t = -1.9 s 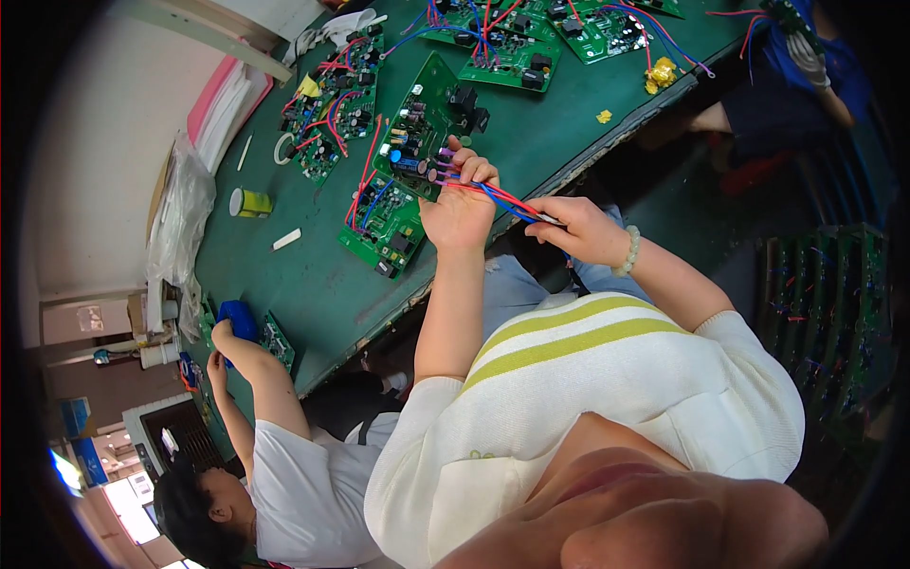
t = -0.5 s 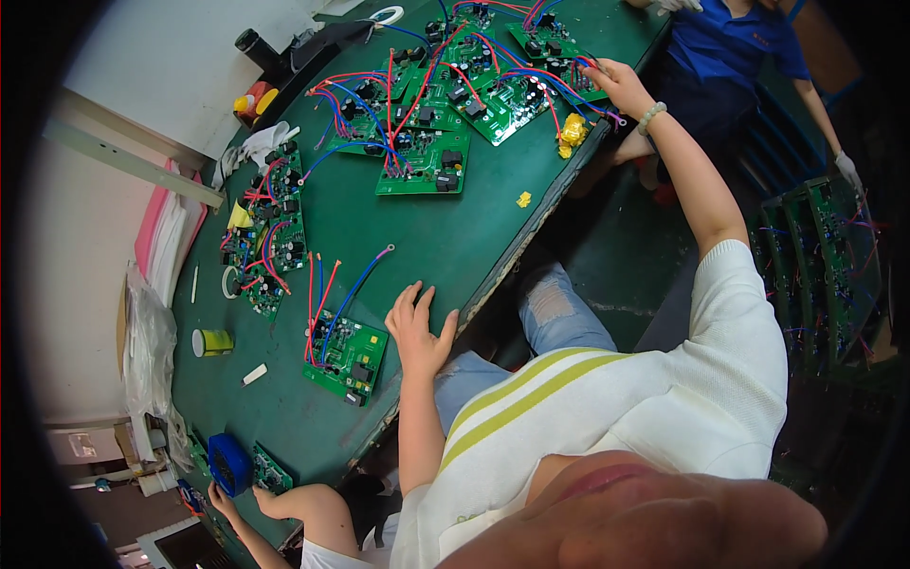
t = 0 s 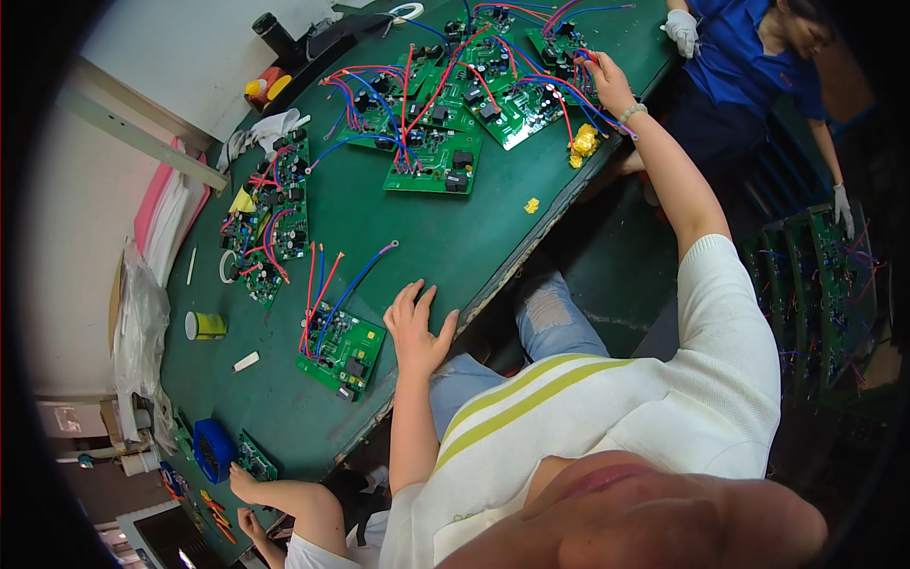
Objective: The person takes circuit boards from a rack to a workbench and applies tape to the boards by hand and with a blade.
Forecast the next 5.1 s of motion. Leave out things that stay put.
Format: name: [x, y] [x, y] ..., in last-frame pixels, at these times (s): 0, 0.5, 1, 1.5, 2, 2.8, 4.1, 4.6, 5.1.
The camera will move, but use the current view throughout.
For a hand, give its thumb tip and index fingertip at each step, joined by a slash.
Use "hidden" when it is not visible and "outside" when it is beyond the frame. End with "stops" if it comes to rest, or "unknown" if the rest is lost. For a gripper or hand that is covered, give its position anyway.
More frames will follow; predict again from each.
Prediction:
green circuit board with red and blue wires: [566, 60] [553, 47] stops
left hand: [454, 317]/[434, 291] [456, 316]/[435, 292] [457, 313]/[437, 289] [458, 311]/[438, 291] [469, 294]/[448, 279] [465, 286]/[456, 278] [268, 541]/[242, 513] [298, 563]/[309, 558] [342, 472]/[281, 443]
right hand: [585, 60]/[582, 61] [579, 82]/[582, 58] [595, 98]/[591, 65] [593, 82]/[592, 64] [618, 58]/[618, 52] [446, 242]/[469, 253] [459, 229]/[482, 249] unknown

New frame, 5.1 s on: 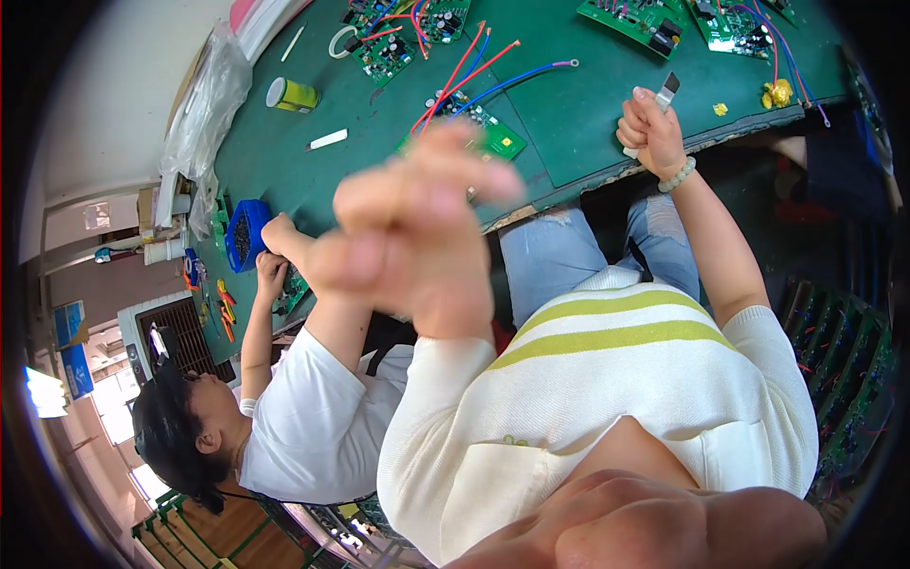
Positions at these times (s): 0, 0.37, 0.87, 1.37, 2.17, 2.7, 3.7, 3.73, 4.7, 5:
green circuit board with red and blue wires: [483, 131] [471, 149] [566, 141] [589, 150] [585, 151] [588, 149] [568, 127] stops
small utility blade with white handle: [663, 97] [660, 93] [670, 163] [651, 160] [628, 167] [623, 170] [698, 150] [685, 153] [612, 169] [612, 169]
left hand: [481, 272]/[406, 191] [449, 126]/[423, 105] [524, 107]/[508, 96] [567, 138]/[544, 97] [560, 135]/[544, 104] [559, 137]/[546, 106] [557, 132]/[520, 119] [557, 132]/[520, 120] [563, 133]/[533, 126] [566, 134]/[535, 124]
right hand: [637, 91]/[649, 118] [639, 86]/[643, 113] [674, 161]/[659, 174] [651, 167]/[652, 145] [640, 171]/[630, 151] [626, 181]/[616, 163] [691, 154]/[694, 130] [681, 162]/[685, 135] [625, 180]/[616, 151] [628, 183]/[617, 150]

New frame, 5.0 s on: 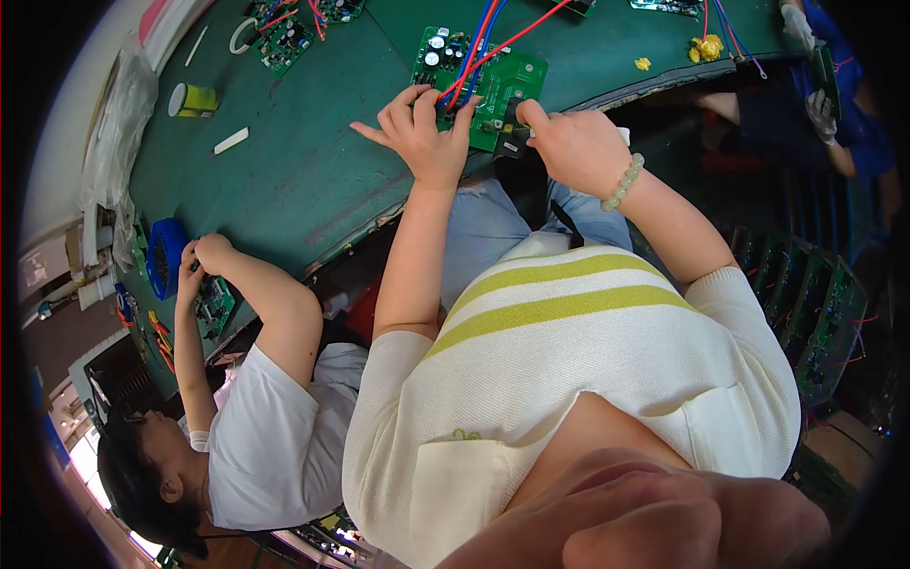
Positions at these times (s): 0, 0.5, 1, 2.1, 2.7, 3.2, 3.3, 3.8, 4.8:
small utility blade with white handle: [528, 132] [539, 132] [529, 136] [608, 102] [529, 135] [577, 110] [586, 105] [630, 85] [645, 101]
left hand: [475, 102]/[441, 94] [474, 101]/[442, 96] [472, 102]/[442, 97] [465, 102]/[429, 92] [470, 101]/[438, 95] [471, 102]/[440, 95] [470, 101]/[439, 95] [466, 104]/[436, 95] [474, 141]/[476, 106]
right hand: [546, 145]/[531, 112] [550, 147]/[515, 128] [539, 147]/[516, 125] [603, 114]/[608, 85] [531, 145]/[532, 127] [541, 155]/[522, 127] [540, 154]/[520, 127] [632, 97]/[629, 74] [647, 105]/[646, 88]

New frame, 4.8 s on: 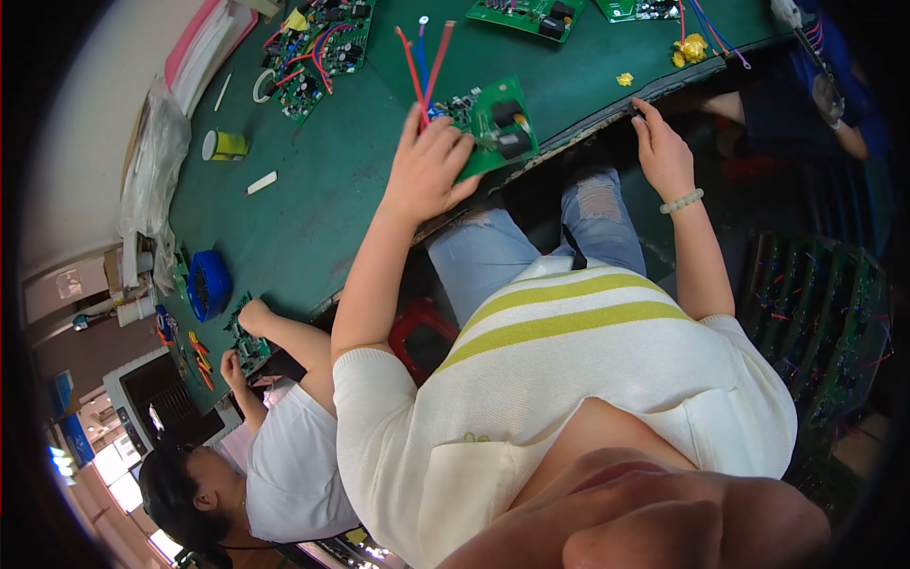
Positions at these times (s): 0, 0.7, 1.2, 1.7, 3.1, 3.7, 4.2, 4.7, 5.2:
green circuit board with red and blue wires: [483, 128] [438, 161] [454, 167] [465, 170] [460, 176] stops
small utility blade with white handle: [638, 117] [574, 141] [528, 158] [543, 162] [536, 159] [511, 166] [520, 158] [488, 148] [484, 139]
left hand: [475, 174]/[472, 142] [387, 139]/[409, 131] [406, 155]/[416, 137] [421, 153]/[427, 133] [421, 154]/[433, 136] [424, 152]/[435, 135] [426, 151]/[439, 135] [434, 150]/[444, 133] [433, 143]/[442, 128]
right hand: [640, 120]/[639, 103] [575, 152]/[570, 129] [530, 163]/[531, 137] [545, 173]/[545, 145] [542, 166]/[525, 144] [524, 174]/[503, 151] [525, 162]/[511, 142] [501, 153]/[480, 133] [497, 144]/[475, 127]

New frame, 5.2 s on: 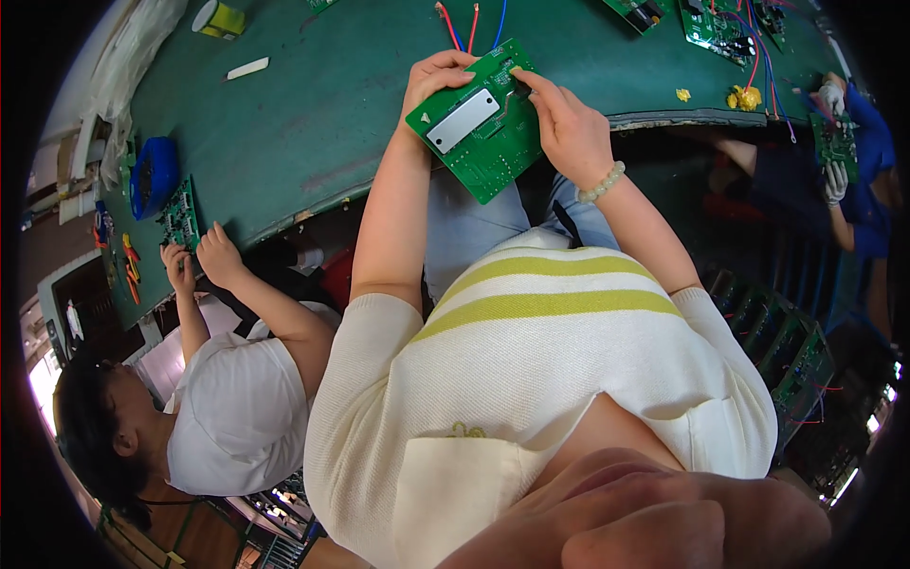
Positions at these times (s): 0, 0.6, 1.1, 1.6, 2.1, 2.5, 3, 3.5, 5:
green circuit board with red and blue wires: [481, 122] [482, 122] [483, 121] [480, 117] [409, 22] [475, 45] [586, 25] [791, 123] [783, 60]
small utility blade with white handle: [528, 91] [681, 110] [675, 109] [616, 123] [612, 128] [551, 143] [652, 161] [837, 212] [686, 279]
left hand: [469, 76]/[483, 64] [452, 85]/[473, 73] [458, 83]/[472, 79] [449, 76]/[464, 75] [305, 46]/[366, 26] [361, 46]/[430, 36] [461, 59]/[532, 53] [505, 98]/[504, 82] [542, 118]/[545, 83]
right hand: [539, 101]/[524, 76] [690, 114]/[693, 93] [672, 113]/[680, 96] [618, 133]/[633, 105] [605, 134]/[623, 104] [521, 170]/[531, 114] [624, 151]/[624, 136] [831, 185]/[829, 170] [684, 265]/[676, 274]

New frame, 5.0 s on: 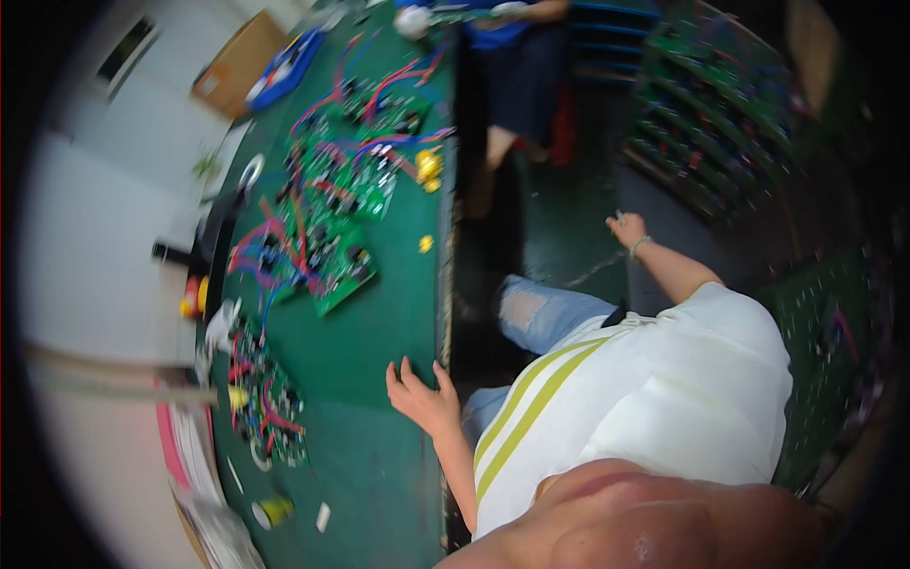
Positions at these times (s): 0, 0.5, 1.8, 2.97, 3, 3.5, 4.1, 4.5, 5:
small utility blade with white handle: [620, 218] [689, 214] hidden [847, 320] [844, 310] [571, 174] [358, 370] [365, 335] [434, 327]
green circuit board with red and blue wires: [832, 334] [832, 334] [832, 334] [822, 313] [819, 303] [577, 252] [416, 379] [421, 379] [425, 388]
green circuit board with red and blue wires: hidden hidden hidden hidden hidden [506, 171] [330, 395] stops
left hand: [436, 367]/[408, 360] [449, 352]/[409, 313] [408, 350]/[380, 308] [435, 361]/[402, 315] [436, 361]/[402, 314] [431, 345]/[408, 333] [418, 401]/[372, 410] [402, 388]/[371, 392] [392, 409]/[392, 420]
right hand: [606, 220]/[616, 228] [682, 210]/[680, 235] [838, 397]/[849, 404] [841, 323]/[844, 336] [839, 314]/[843, 328] [569, 190]/[556, 163] [369, 379]/[345, 371] [377, 345]/[345, 337] [439, 327]/[435, 329]

